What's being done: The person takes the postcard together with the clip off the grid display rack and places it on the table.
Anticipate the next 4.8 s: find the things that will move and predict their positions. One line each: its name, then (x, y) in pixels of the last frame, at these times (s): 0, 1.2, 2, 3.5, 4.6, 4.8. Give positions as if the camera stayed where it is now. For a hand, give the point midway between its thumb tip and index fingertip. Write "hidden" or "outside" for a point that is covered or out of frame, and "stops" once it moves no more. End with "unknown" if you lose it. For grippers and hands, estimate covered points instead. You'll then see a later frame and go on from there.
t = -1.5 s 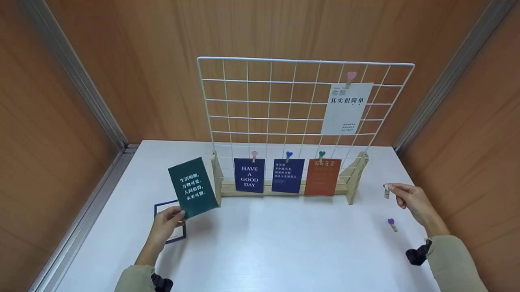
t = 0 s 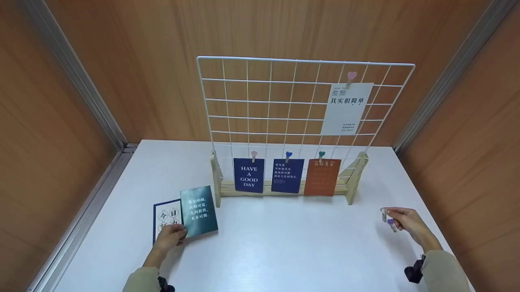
white heart clip: (383, 215) (380, 231) stops
left hand: (182, 231) (185, 237) (181, 238) (215, 194) (234, 187) (235, 186)
right hand: (381, 212) (377, 226) (378, 228) (382, 197) (375, 186) (374, 184)

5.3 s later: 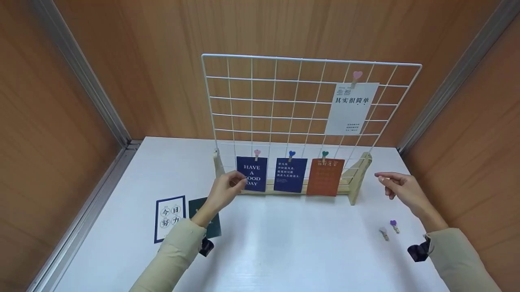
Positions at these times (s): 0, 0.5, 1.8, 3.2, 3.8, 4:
left hand: (242, 181) (248, 178) (274, 165) (302, 145) (313, 139) (314, 136)
right hand: (375, 178) (374, 171) (367, 153) (365, 123) (365, 105) (365, 98)

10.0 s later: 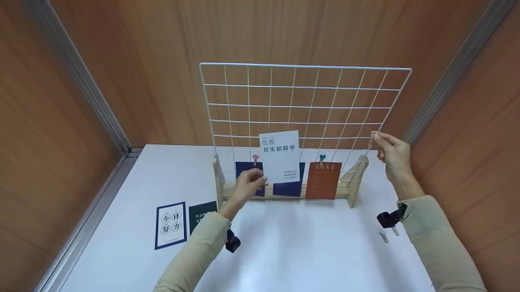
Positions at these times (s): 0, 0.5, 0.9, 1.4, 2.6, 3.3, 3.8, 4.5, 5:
white postcard with Chinese text: (280, 157) (270, 168) (264, 175) (258, 183) (246, 209) (241, 224) (240, 225) stops
pink heart clip: (372, 140) (375, 152) (375, 162) (376, 175) (375, 207) (377, 219) (374, 229) (374, 235) (373, 235)
left hand: (262, 178) (254, 188) (248, 195) (244, 204) (231, 229) (226, 242) (224, 243) (223, 243) (220, 241)
right hand: (369, 135) (372, 148) (372, 158) (372, 171) (371, 203) (372, 216) (369, 226) (368, 231) (372, 231)

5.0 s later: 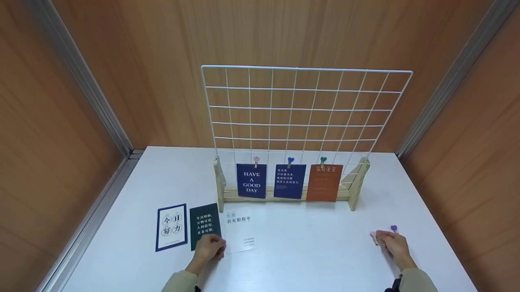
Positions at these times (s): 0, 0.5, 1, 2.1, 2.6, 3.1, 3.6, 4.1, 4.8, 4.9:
left hand: (221, 243) (226, 225) (228, 207) (233, 193) (234, 190) (235, 186) (235, 183) stops
right hand: (374, 234) (371, 214) (348, 192) (304, 181) (285, 176) (272, 170) (263, 165) (256, 159) (252, 157) (252, 157)

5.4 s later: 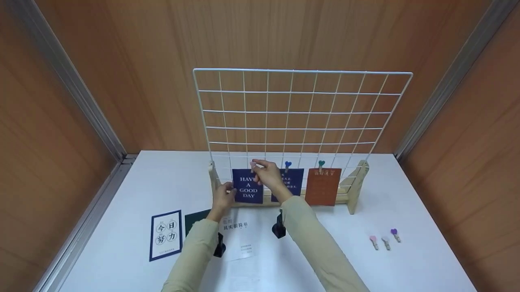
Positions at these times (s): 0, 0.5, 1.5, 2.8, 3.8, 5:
blue HAVE A GOOD DAY postcard: (248, 186) (248, 186) (248, 190) (250, 200) (259, 213) (270, 229)
pink heart clip: (253, 166) (253, 167) (254, 165) (276, 178) (291, 192) (321, 210)
left hand: (232, 188) (231, 188) (230, 189) (233, 202) (241, 214) (251, 229)
right hand: (248, 162) (247, 163) (248, 162) (270, 175) (286, 189) (316, 207)

